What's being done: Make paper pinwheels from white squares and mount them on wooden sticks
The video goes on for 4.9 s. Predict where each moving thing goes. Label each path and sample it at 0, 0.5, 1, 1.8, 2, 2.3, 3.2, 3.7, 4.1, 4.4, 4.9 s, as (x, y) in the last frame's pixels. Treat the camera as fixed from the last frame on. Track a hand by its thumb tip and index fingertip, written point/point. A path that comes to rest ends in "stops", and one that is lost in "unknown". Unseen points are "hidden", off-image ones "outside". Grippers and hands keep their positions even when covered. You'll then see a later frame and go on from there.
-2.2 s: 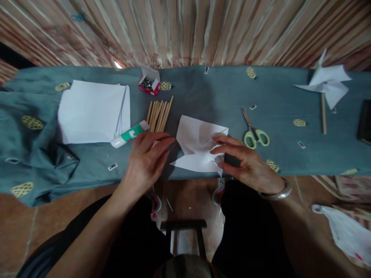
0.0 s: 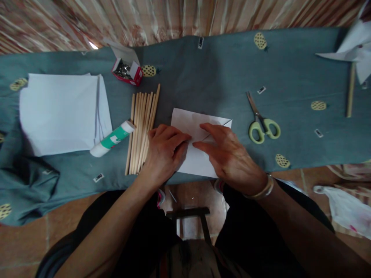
left hand: (186, 141)/(192, 139) (190, 148)/(193, 147) (189, 148)/(192, 149) (193, 151)/(193, 149) (193, 151)/(193, 149) (194, 152)/(194, 150) (204, 165)/(194, 151) (204, 164)/(193, 151) (201, 164)/(193, 152) stops
right hand: (207, 151)/(192, 148) (210, 150)/(193, 145) (221, 165)/(211, 159) (204, 151)/(204, 151) (203, 151)/(203, 149) (202, 151)/(201, 149) (204, 150)/(201, 149) (203, 152)/(192, 146) (199, 156)/(187, 151) (200, 155)/(185, 148) (210, 147)/(198, 141)

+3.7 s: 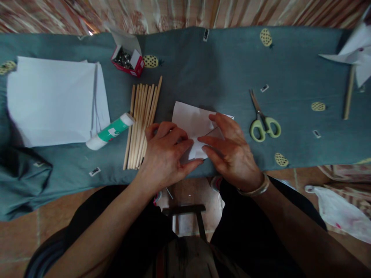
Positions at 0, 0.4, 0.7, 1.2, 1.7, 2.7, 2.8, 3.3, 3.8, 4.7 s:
white paper being folded into a pinwheel: (198, 137) (197, 137) (197, 138) (199, 135) (197, 137) (199, 147) (199, 148) (213, 140) stops
left hand: (205, 160)/(194, 147) (202, 160)/(194, 148) (203, 158)/(194, 149) (202, 158)/(193, 147) (202, 157)/(193, 145) (180, 139)/(184, 132) (179, 139)/(182, 131) (202, 160)/(207, 148) (207, 173)/(210, 165) (209, 168)/(208, 163)
right hand: (205, 149)/(193, 142) (200, 152)/(188, 147) (201, 151)/(186, 144) (212, 144)/(199, 137) (208, 148)/(194, 142) (222, 135)/(220, 120) (223, 137)/(220, 123) (237, 140)/(237, 132) (239, 151)/(238, 145) (236, 163)/(220, 156)

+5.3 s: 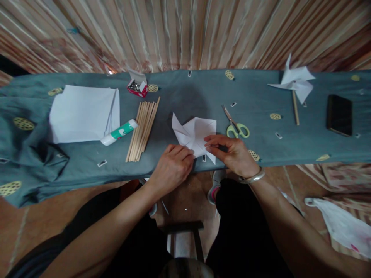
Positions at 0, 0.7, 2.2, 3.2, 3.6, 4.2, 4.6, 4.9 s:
right hand: (207, 148)/(204, 148) (198, 141)/(196, 143) (195, 142)/(195, 144) (197, 149)/(186, 145) (198, 149)/(188, 145) (202, 150)/(191, 141) (213, 131)/(207, 118) (210, 127)/(204, 115)

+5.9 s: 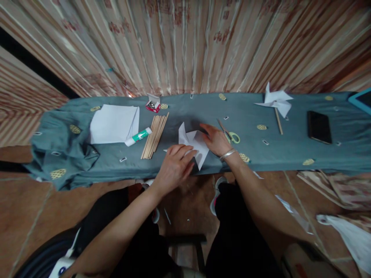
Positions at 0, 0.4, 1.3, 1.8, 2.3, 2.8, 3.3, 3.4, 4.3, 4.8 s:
left hand: (193, 163)/(198, 153) (197, 169)/(202, 165) (190, 165)/(192, 165) (186, 161)/(189, 159) (187, 162)/(188, 160) (186, 163)/(189, 160) (186, 163)/(190, 157) (186, 164)/(191, 155) (187, 164)/(192, 159) (187, 165)/(192, 159)
right hand: (203, 135)/(198, 126) (203, 134)/(198, 124) (210, 144)/(206, 136) (208, 153)/(202, 148) (205, 160)/(198, 158) (199, 152)/(197, 153) (195, 149)/(194, 151) stops

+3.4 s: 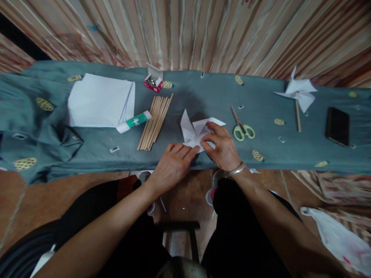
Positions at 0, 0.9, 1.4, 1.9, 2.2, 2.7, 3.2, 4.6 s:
left hand: (192, 159)/(198, 149) (193, 160)/(199, 154) (193, 160)/(199, 154) (194, 160)/(199, 153) (194, 160)/(199, 153) (194, 158)/(199, 153) (197, 157)/(202, 151) (188, 148)/(191, 140)
right hand: (203, 141)/(200, 144) (202, 140)/(201, 142) (203, 140)/(200, 142) (202, 141)/(196, 141) (204, 142)/(197, 141) (205, 146)/(195, 141) (206, 146)/(195, 140) (208, 145)/(196, 137)

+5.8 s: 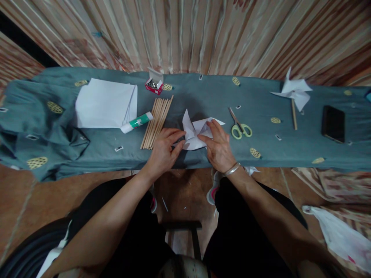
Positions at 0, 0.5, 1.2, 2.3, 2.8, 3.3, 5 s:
white paper being folded into a pinwheel: (195, 135) (196, 135) (204, 130) (202, 130) (202, 129) (203, 129) (204, 125)
left hand: (184, 141)/(187, 134) (183, 139)/(185, 133) (184, 137)/(183, 125) (186, 130)/(181, 115) (191, 133)/(197, 127) (197, 131)/(202, 125) (219, 122)/(225, 118)
right hand: (208, 143)/(197, 138) (210, 142)/(198, 135) (224, 130)/(218, 120) (216, 127)/(215, 120) (217, 136)/(206, 126) (212, 141)/(200, 131) (207, 138)/(200, 132)

